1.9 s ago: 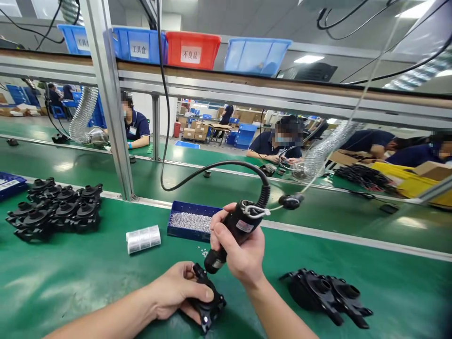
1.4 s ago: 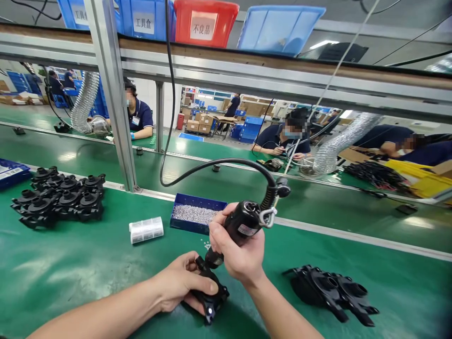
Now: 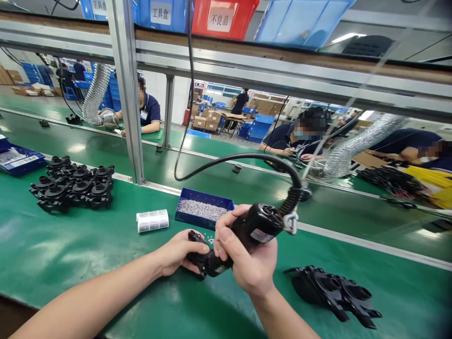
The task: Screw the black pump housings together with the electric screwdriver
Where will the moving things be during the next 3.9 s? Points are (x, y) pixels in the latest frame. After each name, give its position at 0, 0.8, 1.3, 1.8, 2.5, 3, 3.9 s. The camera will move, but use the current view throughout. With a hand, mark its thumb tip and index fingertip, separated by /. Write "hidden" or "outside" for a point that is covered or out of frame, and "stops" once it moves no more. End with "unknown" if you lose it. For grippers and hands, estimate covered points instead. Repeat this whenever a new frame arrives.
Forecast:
black electric screwdriver: (244, 235) (239, 231) (234, 242) (227, 236) (236, 231) (253, 212) (254, 210)
black pump housing: (200, 254) (199, 253) hidden hidden (198, 253) (209, 261) (216, 270)
right hand: (225, 225)/(235, 215) (222, 228)/(231, 216) (205, 233)/(216, 224) (205, 232)/(216, 218) (212, 221)/(225, 213) (242, 209)/(247, 202) (256, 225)/(254, 217)

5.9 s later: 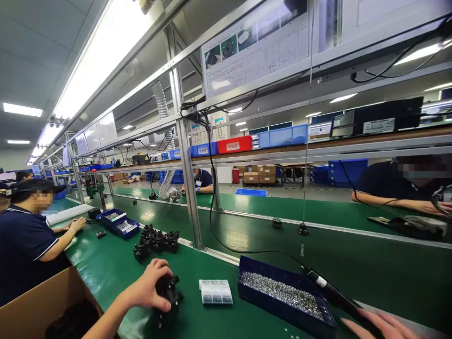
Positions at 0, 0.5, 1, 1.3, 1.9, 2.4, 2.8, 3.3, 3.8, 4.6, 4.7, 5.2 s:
black pump housing: (169, 290) (251, 332) (260, 336) outside outside outside outside outside outside (270, 320) (272, 316) (276, 322)
black pump housing: (162, 309) (224, 334) outside (216, 331) (216, 310) stops
black pump housing: hidden hidden (208, 330) (195, 317) (193, 300) stops
left hand: (169, 312)/(172, 279) outside (205, 338)/outside (206, 338)/(220, 337) outside (281, 338)/outside outside outside outside (275, 318)/(269, 314) (272, 316)/(267, 308) (275, 327)/(270, 307)

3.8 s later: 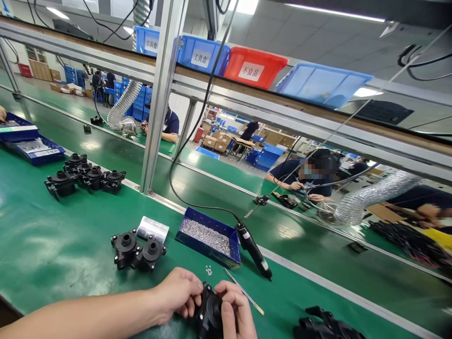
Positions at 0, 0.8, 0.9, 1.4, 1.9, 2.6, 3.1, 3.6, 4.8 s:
black electric screwdriver: (253, 250) (253, 250) (253, 250) (253, 250) (253, 250) (283, 263) (264, 272) (258, 268) (246, 281)
black pump housing: (211, 314) (206, 270) (210, 267) (209, 268) (204, 279) (213, 319) (212, 320) (212, 320) hidden
left hand: (213, 285)/(202, 293) (213, 271)/(204, 259) (212, 270)/(204, 255) (212, 279)/(207, 255) (215, 275)/(206, 265) (232, 319)/(211, 300) (228, 319)/(211, 302) (231, 320)/(212, 305) unknown

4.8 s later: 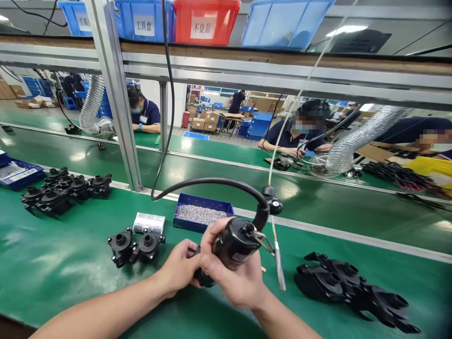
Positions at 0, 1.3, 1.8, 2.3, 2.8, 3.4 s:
black electric screwdriver: (227, 250) (227, 243) (234, 230) (232, 228) (246, 208) (242, 210)
black pump housing: hidden hidden (208, 279) (209, 280) (215, 286) (215, 286)
right hand: (200, 254)/(211, 235) (207, 232)/(212, 225) (216, 219)/(223, 212) (208, 218)/(217, 217) (228, 202)/(234, 200) (223, 246)/(213, 239)

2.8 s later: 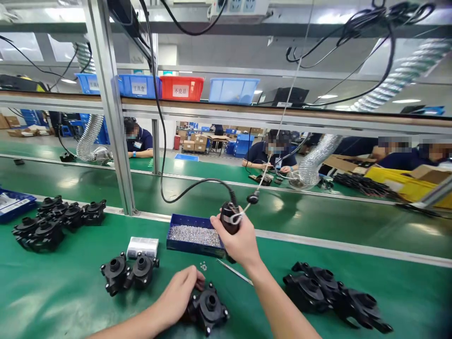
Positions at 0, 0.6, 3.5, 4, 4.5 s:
left hand: (199, 269)/(205, 284) (190, 274)/(200, 263) unknown
right hand: (212, 218)/(218, 217) (215, 264)/(205, 259) (202, 293)/(204, 294) (215, 295)/(213, 293) (215, 292)/(214, 292)

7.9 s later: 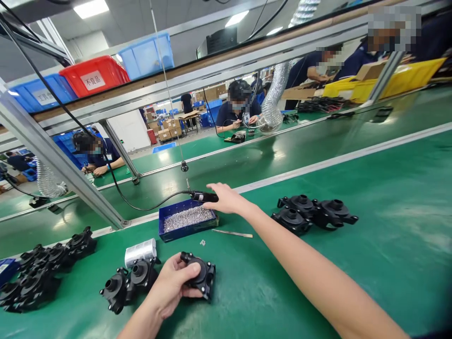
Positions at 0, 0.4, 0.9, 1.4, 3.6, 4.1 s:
black electric screwdriver: (209, 198) (202, 184) (192, 217) (189, 224) (174, 249) (177, 251)
black pump housing: (198, 277) (204, 281) (208, 282) (211, 286) hidden hidden
left hand: (202, 263)/(197, 261) (207, 273)/(202, 267) (210, 276)/(209, 267) (211, 275)/(209, 264) unknown
right hand: (205, 206)/(206, 192) (193, 197)/(201, 190) (170, 221)/(181, 210) (164, 233)/(177, 222) (146, 284)/(162, 257) (153, 267)/(165, 257)

